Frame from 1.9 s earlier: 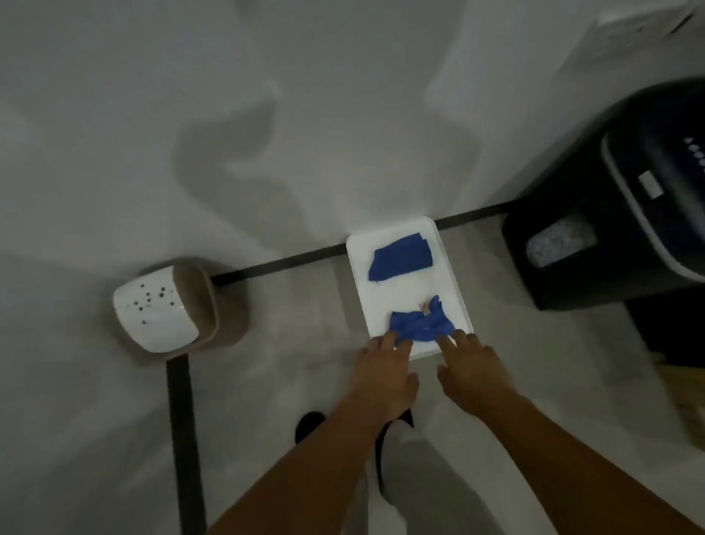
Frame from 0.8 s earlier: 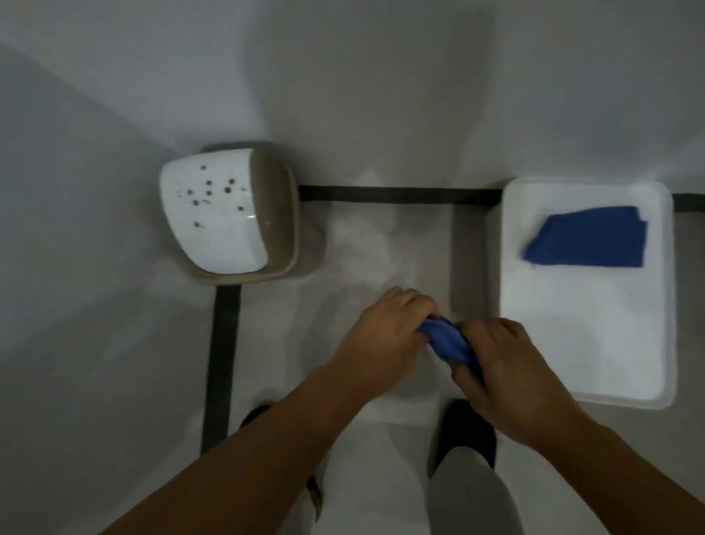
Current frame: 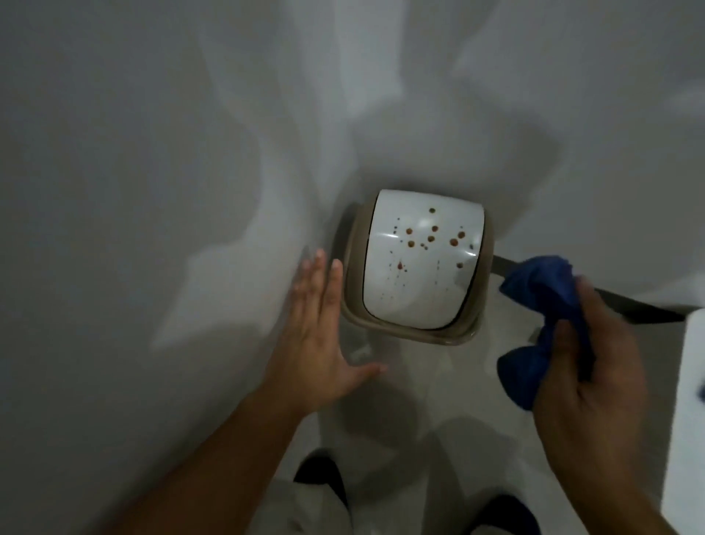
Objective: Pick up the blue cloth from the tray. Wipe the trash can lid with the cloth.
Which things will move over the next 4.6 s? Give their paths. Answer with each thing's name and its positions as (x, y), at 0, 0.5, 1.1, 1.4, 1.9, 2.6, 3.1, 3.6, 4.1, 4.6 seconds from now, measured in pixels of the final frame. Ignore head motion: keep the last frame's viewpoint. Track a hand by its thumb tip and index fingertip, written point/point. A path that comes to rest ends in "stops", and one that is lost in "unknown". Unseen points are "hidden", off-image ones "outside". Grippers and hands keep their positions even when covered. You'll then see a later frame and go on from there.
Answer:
crumpled blue cloth with tag: (545, 325) (468, 249) (440, 251) (451, 258) (457, 220) (449, 220) (413, 231) (439, 243) (457, 271) (529, 314)
brown trash can with white swing lid: (419, 265) (419, 265) (425, 255) (425, 249) (424, 261) (428, 264) (423, 267) (426, 264) (426, 257) (431, 263)
left hand: (392, 370)/(335, 263) (377, 351)/(342, 281) (360, 322)/(365, 306) (363, 327)/(367, 309) (378, 209)/(394, 179) (372, 221)/(389, 210) (401, 356)/(385, 290) (397, 327)/(386, 278) (398, 325)/(387, 273) (430, 334)/(416, 236)
right hand: (567, 326)/(583, 278) (472, 287)/(470, 237) (438, 298)/(414, 257) (454, 293)/(447, 254) (473, 247)/(463, 206) (461, 253)/(444, 211) (427, 250)/(396, 228) (459, 277)/(413, 257) (461, 306)/(422, 278) (540, 324)/(552, 288)

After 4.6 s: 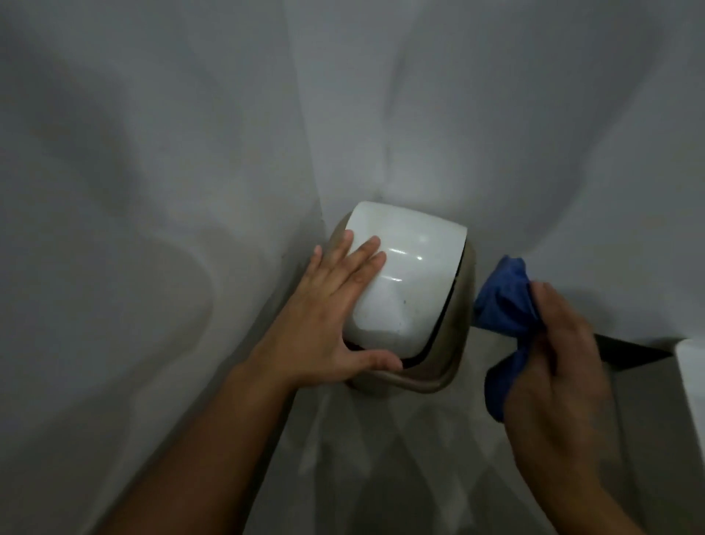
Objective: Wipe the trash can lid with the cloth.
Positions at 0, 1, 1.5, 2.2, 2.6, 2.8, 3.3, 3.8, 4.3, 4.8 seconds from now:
crumpled blue cloth with tag: (514, 325) (463, 318) (444, 332) (426, 353) (440, 363) (391, 383) (469, 357) (473, 249) (464, 241) (415, 362)
brown trash can with white swing lid: (401, 295) (417, 305) (417, 304) (424, 306) (422, 305) (423, 302) (426, 305) (424, 307) (418, 302) (401, 291)
left hand: (405, 360)/(380, 250) (351, 375)/(383, 258) (359, 377)/(386, 260) (361, 381)/(389, 261) (363, 384)/(388, 260) (359, 376)/(387, 260) (367, 381)/(391, 261) (366, 380)/(393, 261) (353, 374)/(381, 256) (324, 339)/(376, 238)
right hand: (529, 335)/(532, 289) (461, 349)/(461, 306) (432, 364)/(428, 315) (442, 408)/(424, 352) (442, 422)/(438, 371) (391, 443)/(391, 376) (499, 410)/(492, 345) (482, 274)/(475, 236) (479, 258)/(465, 227) (400, 418)/(377, 357)

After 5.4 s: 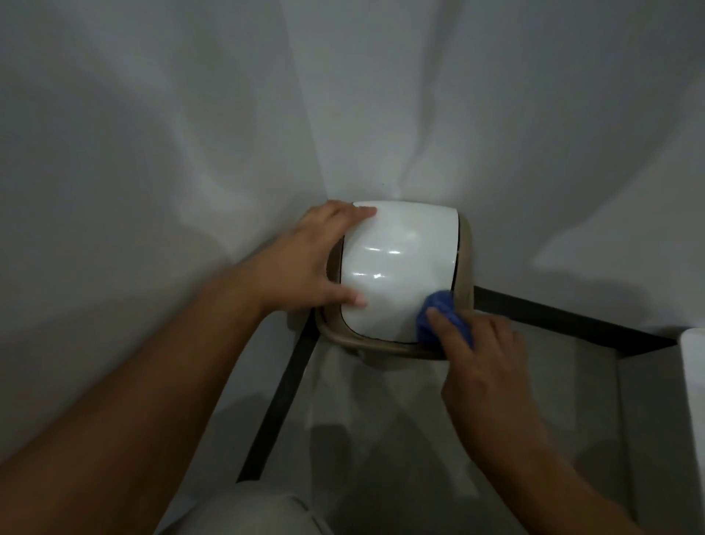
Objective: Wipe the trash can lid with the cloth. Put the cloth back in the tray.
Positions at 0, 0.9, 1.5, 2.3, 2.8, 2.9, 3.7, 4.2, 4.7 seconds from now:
crumpled blue cloth with tag: (442, 320) (382, 359) (425, 238) (455, 337) (481, 379) (461, 369) (701, 393) outside outside
brown trash can with white swing lid: (398, 278) (410, 291) (404, 311) (411, 290) (405, 301) (392, 286) (376, 261) stops
left hand: (363, 299)/(371, 212) (367, 249)/(368, 221) (364, 284)/(353, 241) (349, 299)/(344, 246) (328, 357)/(323, 306) (321, 350)/(317, 293) outside outside outside
right hand: (459, 373)/(443, 314) (395, 358)/(386, 353) (435, 257)/(426, 209) (456, 393)/(409, 371) (497, 352)/(494, 318) (478, 344)/(480, 311) (680, 311)/(653, 287) outside outside

